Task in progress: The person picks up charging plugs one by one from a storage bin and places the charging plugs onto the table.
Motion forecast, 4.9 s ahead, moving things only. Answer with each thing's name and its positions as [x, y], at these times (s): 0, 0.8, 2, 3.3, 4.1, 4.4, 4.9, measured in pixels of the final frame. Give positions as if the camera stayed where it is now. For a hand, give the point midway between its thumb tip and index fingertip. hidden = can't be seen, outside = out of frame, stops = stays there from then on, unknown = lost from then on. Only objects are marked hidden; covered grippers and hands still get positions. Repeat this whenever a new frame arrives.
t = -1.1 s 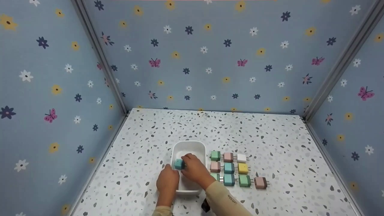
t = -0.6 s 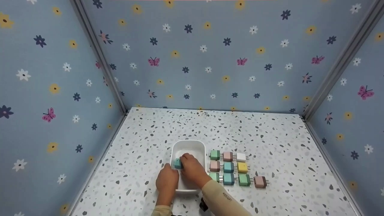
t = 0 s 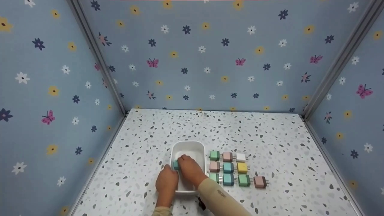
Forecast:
teal charging plug: [176, 164] [179, 162] [190, 158] [208, 155] [219, 155] [223, 156] [229, 158]
right hand: [176, 159] [177, 156] [188, 153] [205, 153] [217, 151] [222, 152] [228, 153]

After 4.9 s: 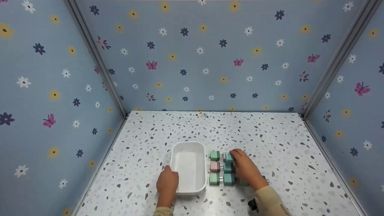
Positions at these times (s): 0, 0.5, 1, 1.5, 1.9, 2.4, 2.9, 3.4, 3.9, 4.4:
teal charging plug: [229, 158] [238, 157] [246, 158] [251, 160] [253, 163] [254, 167] stops
right hand: [227, 153] [236, 154] [243, 153] [249, 156] [251, 158] [251, 162] stops

